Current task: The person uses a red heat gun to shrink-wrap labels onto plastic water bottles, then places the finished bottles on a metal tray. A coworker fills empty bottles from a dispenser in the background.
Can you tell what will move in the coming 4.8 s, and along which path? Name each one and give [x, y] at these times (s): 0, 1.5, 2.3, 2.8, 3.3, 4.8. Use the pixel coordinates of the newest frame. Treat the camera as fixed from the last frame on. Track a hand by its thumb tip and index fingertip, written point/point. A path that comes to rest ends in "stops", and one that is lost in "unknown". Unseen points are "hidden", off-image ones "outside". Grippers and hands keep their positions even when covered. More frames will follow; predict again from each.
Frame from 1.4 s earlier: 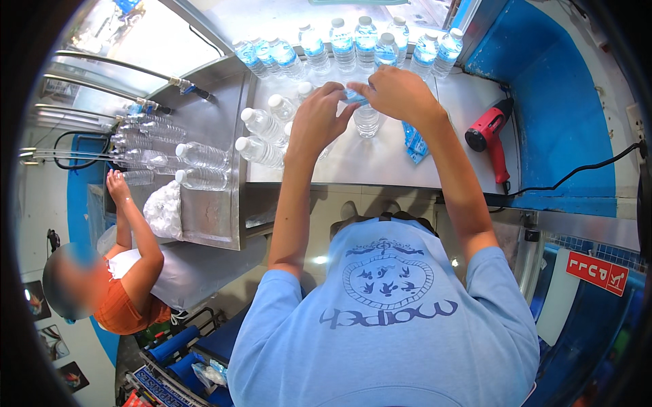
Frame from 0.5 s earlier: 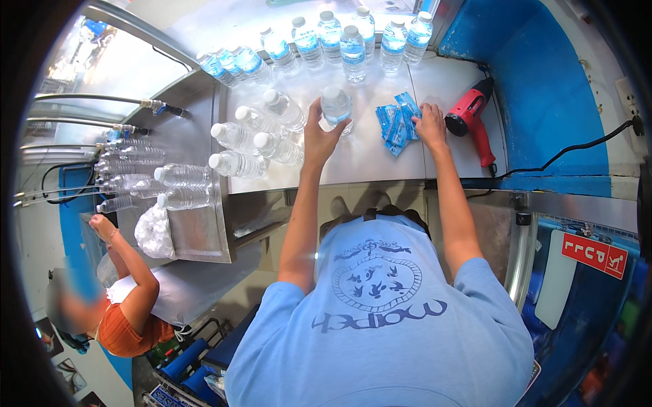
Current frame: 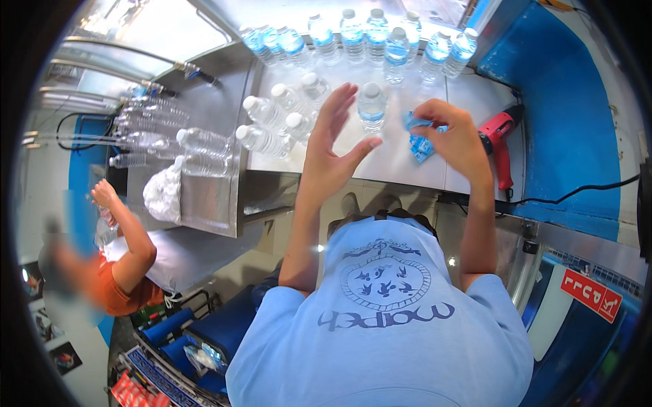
clear water bottle: [316, 88] [316, 88] [316, 88] [323, 100] [336, 115] [367, 143]
blue label sleeve: [416, 121] [289, 116] [306, 134] stops
blue label sleeve: hidden hidden hidden [439, 126] [440, 129] [359, 122]
left hand: [372, 142]/[349, 98] [286, 129]/[283, 124] [323, 141]/[290, 119] [315, 82]/[308, 62] [325, 106]/[325, 92] [349, 124]/[348, 112]
right hand: [419, 128]/[420, 116] [309, 114]/[306, 108] [318, 140]/[316, 108] [441, 129]/[450, 125] [439, 131]/[450, 123] [365, 128]/[358, 118]

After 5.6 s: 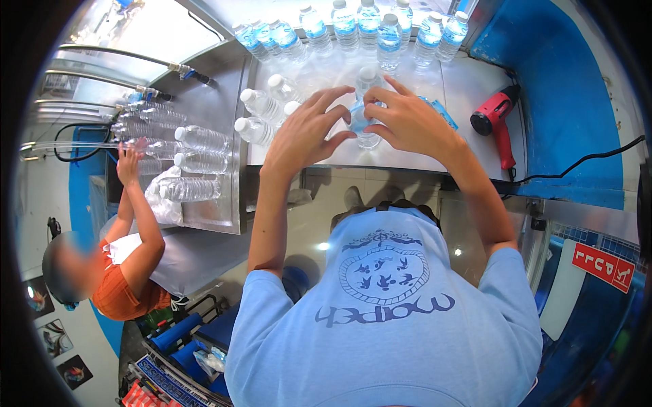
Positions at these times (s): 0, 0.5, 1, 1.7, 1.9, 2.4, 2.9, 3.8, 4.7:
clear water bottle: [283, 90] [283, 90] [283, 90] [333, 88] [340, 87] stops
blue label sleeve: [362, 118] [367, 126] [367, 134] stops
blue label sleeve: hidden hidden [441, 116] [390, 44] [330, 44] [335, 65] [342, 73] [342, 85] [345, 87]
blue label sleeve: hidden hidden hidden hidden hidden hidden hidden [442, 116] [321, 41]
left hand: [350, 136]/[345, 121] [370, 136]/[354, 102] [321, 118]/[311, 99] [326, 75]/[317, 64] [343, 76]/[328, 58] [333, 74]/[327, 48] [339, 85]/[340, 53] [342, 102]/[348, 72] [284, 89]/[274, 77]
right hand: [368, 131]/[371, 122] [383, 128]/[385, 109] [446, 117]/[450, 112] [391, 42]/[394, 34] [349, 44]/[339, 36] [348, 74]/[341, 64] [348, 75]/[341, 39] [440, 122]/[449, 111] [328, 24]/[323, 20]

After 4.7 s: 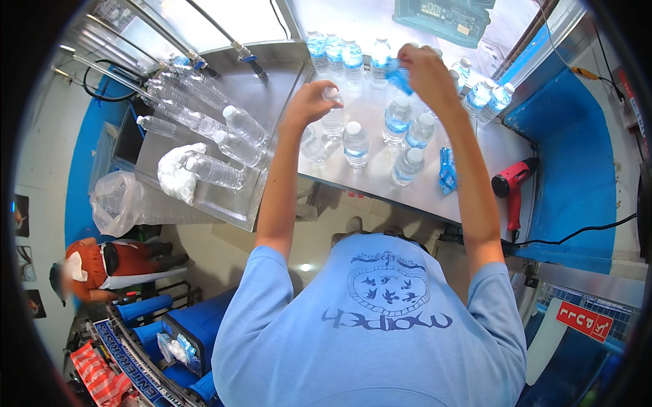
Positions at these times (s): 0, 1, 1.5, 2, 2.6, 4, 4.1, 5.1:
clear water bottle: [332, 112] [337, 109] [344, 107] stops
blue label sleeve: [398, 76] [338, 94] [345, 111] stops
blue label sleeve: hidden hidden hidden [476, 172] [459, 154] [296, 115] [296, 118] [305, 143]
left hand: [341, 106]/[335, 92] [339, 99]/[342, 68] [343, 117]/[349, 90] [316, 105]/[302, 80] [314, 140]/[298, 122] [296, 119]/[288, 113] [295, 121]/[287, 114] [309, 153]/[280, 132]
right hand: [406, 63]/[403, 58] [351, 95]/[344, 96] [478, 130]/[480, 124] [472, 173]/[482, 164] [463, 156]/[468, 151] [313, 116]/[314, 107] [311, 120]/[313, 112] [318, 143]/[304, 105]

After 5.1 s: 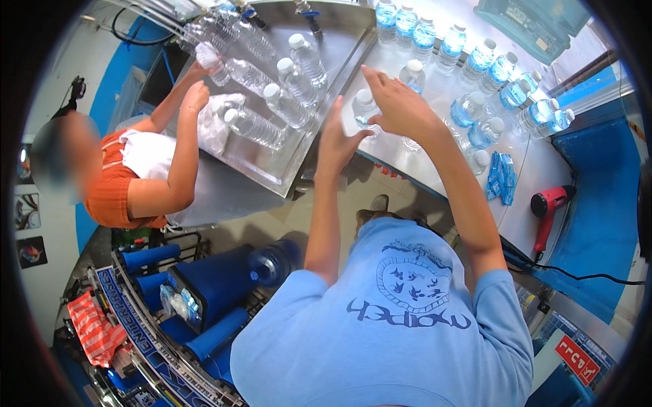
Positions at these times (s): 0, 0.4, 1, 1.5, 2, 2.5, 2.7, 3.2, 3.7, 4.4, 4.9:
clear water bottle: [286, 106] [279, 101] [408, 167] [443, 160] [454, 162] [454, 162] [454, 162] [454, 162] [454, 162] [440, 155] [440, 159]
blue label sleeve: hidden hidden hidden [505, 167] [535, 172] [481, 179] [478, 201] [455, 153] [451, 153] [437, 158] [436, 162]
left hand: [365, 126]/[338, 97] [297, 92]/[257, 92] [403, 174]/[382, 138] [449, 170]/[439, 137] [451, 181]/[451, 156] [474, 171]/[473, 170] [465, 192]/[461, 181] [435, 157]/[439, 150] [436, 162]/[436, 147] [437, 173]/[429, 145] [445, 176]/[432, 142]
right hand: [380, 118]/[373, 75] [508, 175]/[519, 154] [455, 176]/[472, 157] [504, 175]/[513, 171] [538, 179]/[537, 173] [496, 188]/[496, 181] [494, 205]/[496, 198] [480, 160]/[475, 154] [456, 159]/[463, 147] [461, 168]/[473, 126] [505, 191]/[513, 182]

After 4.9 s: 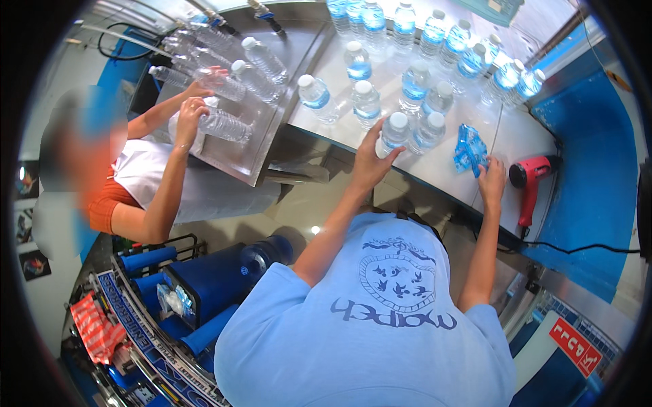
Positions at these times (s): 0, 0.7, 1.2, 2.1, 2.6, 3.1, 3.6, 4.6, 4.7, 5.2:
red heat gun: [533, 172] [533, 172] [533, 172] [533, 172] [533, 172] [533, 172] [533, 172] [522, 226] [511, 248] [467, 261]
clear water bottle: [223, 124] [223, 124] [288, 94] [390, 178] [457, 153] [469, 154] [466, 153] [454, 150] stops
blue label sleeve: [480, 163] [497, 168] [503, 150] [461, 166] [500, 141] [475, 141] [473, 144] [452, 157] [453, 157] [458, 152]
left hand: [404, 151]/[386, 118] [314, 152]/[300, 147] [308, 109]/[281, 97] [393, 196]/[390, 165] [453, 171]/[445, 139] [439, 173]/[447, 141] [469, 159]/[468, 121] [459, 177]/[447, 134] [450, 172]/[447, 128] [453, 166]/[462, 125]
right hand: [482, 166]/[489, 156] [500, 161]/[506, 157] [502, 145]/[502, 140] [460, 160]/[461, 159] [507, 137]/[509, 137] [476, 149]/[478, 144] [474, 145]/[472, 142] [503, 235]/[514, 230] [486, 255]/[494, 250] [444, 278]/[445, 269]

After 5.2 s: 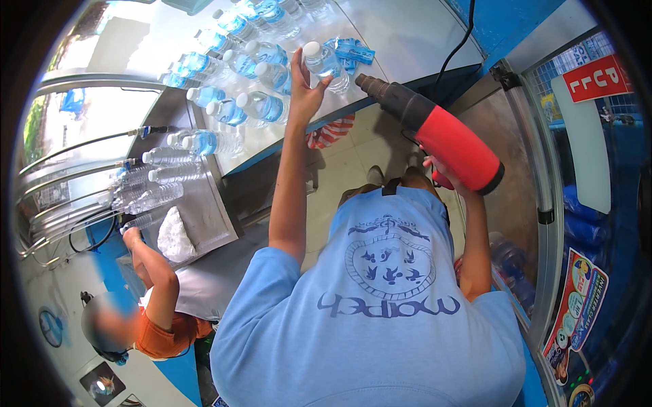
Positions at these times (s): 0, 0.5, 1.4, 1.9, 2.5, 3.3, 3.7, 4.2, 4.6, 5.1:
red heat gun: [436, 130] [420, 110] [418, 101] [413, 104] [465, 115] [448, 78] [429, 97] [437, 102] [423, 76] [415, 71]
clear water bottle: [274, 78] [274, 78] [274, 78] [274, 78] [274, 78] [274, 78] [283, 82] [312, 72] stops
clear water bottle: [325, 66] [318, 66] [328, 58] [329, 57] [350, 3] outside stops
blue label sleeve: [280, 81] hidden hidden hidden hidden hidden [288, 85] [316, 76] stops
blue label sleeve: [326, 66] [321, 64] [330, 58] [330, 56] outside outside outside hidden hidden hidden
left hand: [335, 79]/[306, 49] [330, 77]/[309, 50] [333, 34]/[307, 38] [336, 32]/[308, 34] outside [314, 55]/[287, 42] [270, 88]/[271, 69] [325, 76]/[290, 51] [326, 83]/[304, 63] [307, 70]/[293, 44]
right hand: [433, 164]/[428, 156] [415, 136]/[413, 140] [417, 130]/[414, 133] [412, 131]/[410, 136] [453, 138]/[446, 142] [451, 101]/[448, 106] [432, 122]/[432, 124] [437, 130]/[434, 130] [431, 103]/[427, 104] [422, 96]/[421, 99]

